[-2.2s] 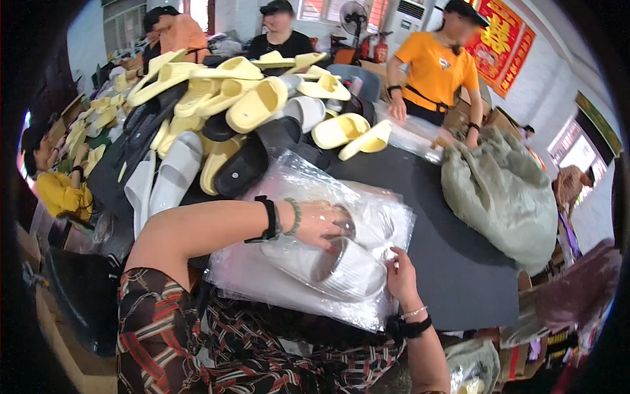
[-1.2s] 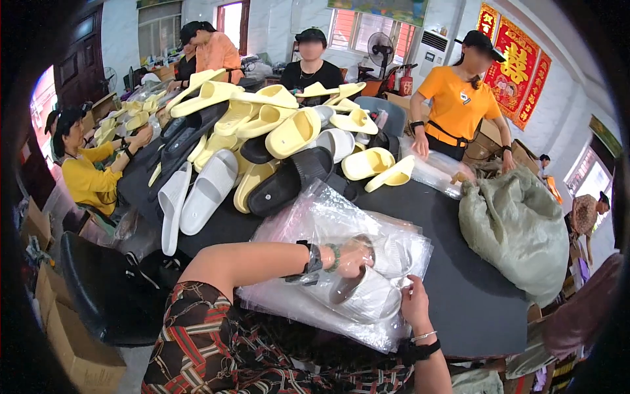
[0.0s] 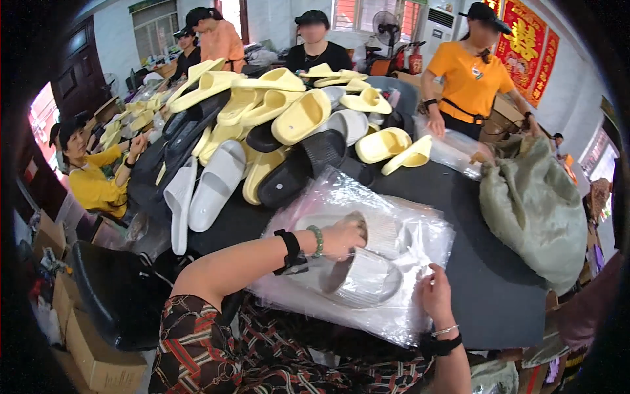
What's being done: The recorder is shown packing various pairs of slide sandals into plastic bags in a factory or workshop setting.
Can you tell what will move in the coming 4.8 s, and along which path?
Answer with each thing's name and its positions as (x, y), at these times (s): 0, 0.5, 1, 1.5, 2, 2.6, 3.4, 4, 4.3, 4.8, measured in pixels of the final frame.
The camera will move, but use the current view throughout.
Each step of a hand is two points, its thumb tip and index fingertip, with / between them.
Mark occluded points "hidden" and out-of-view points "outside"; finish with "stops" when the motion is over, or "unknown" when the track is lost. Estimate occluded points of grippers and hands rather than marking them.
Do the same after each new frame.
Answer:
pair of light gray slide sandals: (352, 259) (343, 253) (342, 254) (324, 244) (340, 244) (308, 239) (242, 186) (359, 254) stops
left hand: (343, 255)/(352, 252) (335, 254)/(340, 246) (329, 254)/(334, 249) (318, 242)/(320, 236) (320, 242)/(329, 236) (310, 242)/(327, 231) (238, 192)/(249, 169) (351, 254)/(355, 248) stops
right hand: (428, 279)/(431, 267) (426, 280)/(429, 265) (425, 287)/(429, 273) (428, 281)/(436, 265) (410, 299)/(425, 238) (386, 326)/(395, 264) (393, 333)/(403, 268) (412, 322)/(423, 267) (491, 171)/(483, 149) (425, 261)/(432, 227)

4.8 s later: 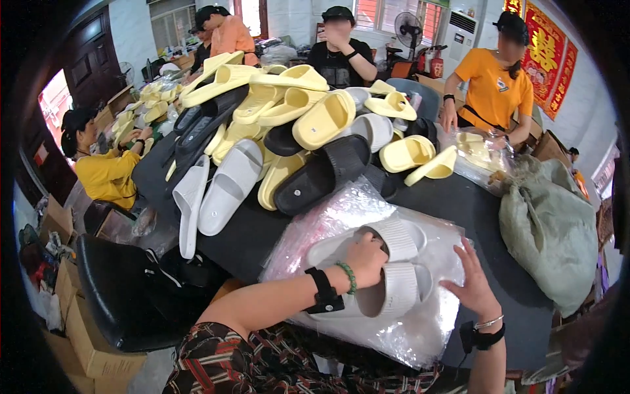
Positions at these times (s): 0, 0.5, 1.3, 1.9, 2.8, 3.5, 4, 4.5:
pair of light gray slide sandals: (382, 272) (369, 261) (351, 256) (415, 277) (350, 240) (377, 282) (350, 279) (312, 256)
left hand: (374, 268)/(377, 264) (373, 261)/(374, 254) (348, 253)/(347, 247) (416, 274)/(413, 270) (344, 236)/(345, 228) (374, 283)/(379, 277) (341, 278)/(348, 271) (312, 262)/(319, 245)
right hand: (445, 281)/(457, 246) (422, 325)/(446, 261) (427, 308)/(456, 254) (388, 351)/(422, 311) (393, 352)/(430, 310) (392, 353)/(430, 309) unknown

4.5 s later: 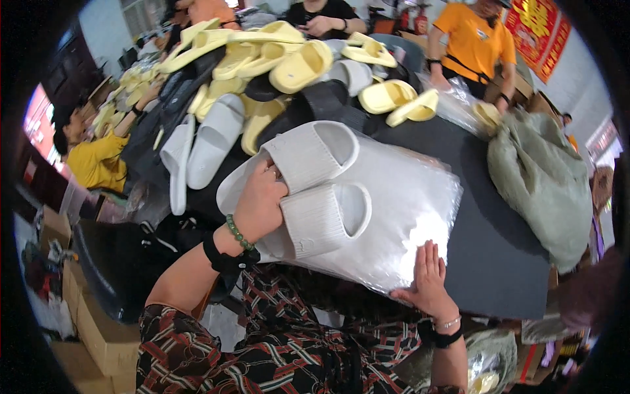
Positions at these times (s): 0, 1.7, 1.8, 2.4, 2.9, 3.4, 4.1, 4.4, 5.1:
pair of light gray slide sandals: (297, 195) (205, 21) (203, 30) (218, 48) (230, 52) stops
left hand: (297, 200)/(304, 182) (194, 26)/(179, 20) (201, 30)/(182, 24) (219, 50)/(210, 34) (360, 260)/(364, 218) (352, 265)/(357, 230) (366, 281)/(378, 246) (366, 282)/(375, 248) (368, 264)/(377, 243)
right hand: (393, 298)/(425, 249) (393, 300)/(424, 252) (394, 299)/(425, 253) (389, 301)/(423, 253) (393, 300)/(426, 250) (388, 302)/(422, 249) (382, 306)/(404, 256) (376, 296)/(396, 259) (465, 306)/(483, 292)

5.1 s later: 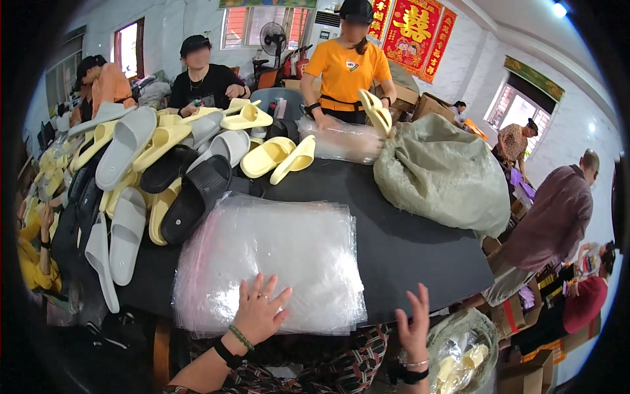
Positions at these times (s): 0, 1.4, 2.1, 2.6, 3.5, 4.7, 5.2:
pair of yellow slide sandals: hidden (471, 367) (482, 373) (480, 322) (238, 252) (248, 256) (229, 255)
clear plastic bag: hidden (468, 360) (481, 364) (476, 324) (262, 254) (275, 266) (253, 267)
left hand: (288, 312)/(289, 291) (279, 310)/(281, 287) (275, 312)/(276, 291) (288, 311)/(288, 289) (288, 312)/(290, 293) (289, 307)/(289, 285) (240, 321)/(238, 303)
right hand: (398, 312)/(409, 294) (443, 391)/(460, 391) (497, 348)/(508, 342) (521, 313)/(527, 303) (340, 250)/(345, 226) (359, 277)/(364, 252) (333, 301)/(346, 271)

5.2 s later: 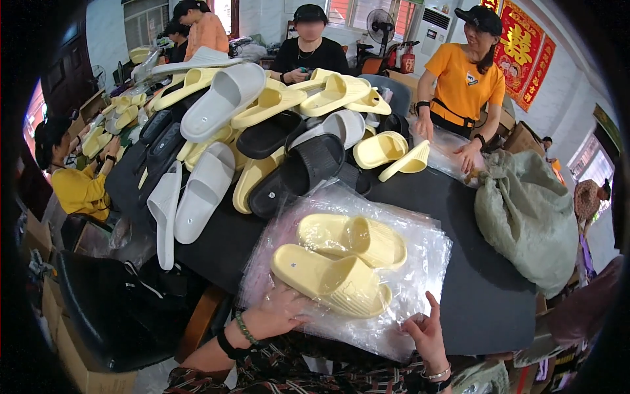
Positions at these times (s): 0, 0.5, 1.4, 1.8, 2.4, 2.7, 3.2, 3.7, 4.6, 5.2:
pair of yellow slide sandals: (343, 261) (351, 260) (364, 273) (364, 273) (364, 273) (364, 273) (364, 273) (379, 279) (277, 260) (343, 265)
clear plastic bag: (346, 268) (356, 266) (350, 271) (359, 273) (360, 268) (365, 269) (364, 268) (364, 271) (360, 268) (358, 265)
left hand: (311, 318)/(315, 300) (317, 316)/(321, 297) (245, 275)/(245, 257) (287, 248)/(285, 223) (302, 230)/(301, 211) (319, 210)/(317, 194) (317, 247)/(322, 239) (335, 283)/(365, 251) (262, 244)/(262, 242) (335, 245)/(340, 235)
right hand: (408, 322)/(429, 295) (417, 321)/(435, 299) (407, 324)/(424, 302) (428, 303)/(443, 280) (430, 264)/(441, 245) (440, 267)/(452, 247) (438, 276)/(447, 259) (405, 334)/(426, 269) unknown

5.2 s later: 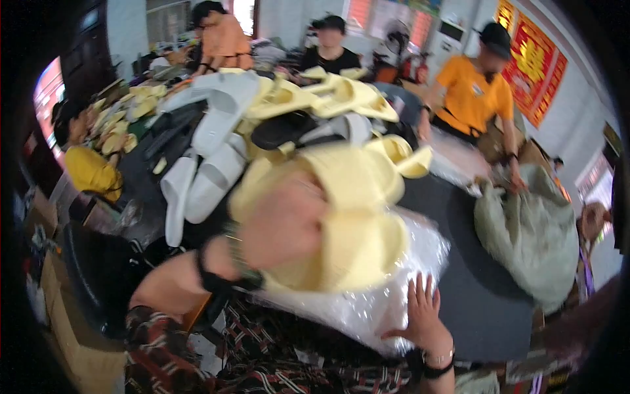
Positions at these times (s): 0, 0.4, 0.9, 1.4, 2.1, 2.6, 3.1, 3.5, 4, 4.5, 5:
pair of yellow slide sandals: (323, 219) (360, 273) (336, 253) (331, 250) (320, 257) (354, 275) (311, 261) (315, 257) (293, 259) (278, 237) (237, 143)
left hand: (328, 228)/(333, 219) (369, 275)/(366, 272) (341, 265)/(337, 261) (343, 260)/(340, 255) (313, 253)/(310, 252) (355, 266)/(350, 262) (305, 252)/(302, 248) (301, 248)/(297, 245) (307, 250)/(299, 248) (280, 234)/(275, 230) (235, 134)/(228, 134)
right hand: (381, 341)/(414, 282) (375, 336)/(403, 295) unknown

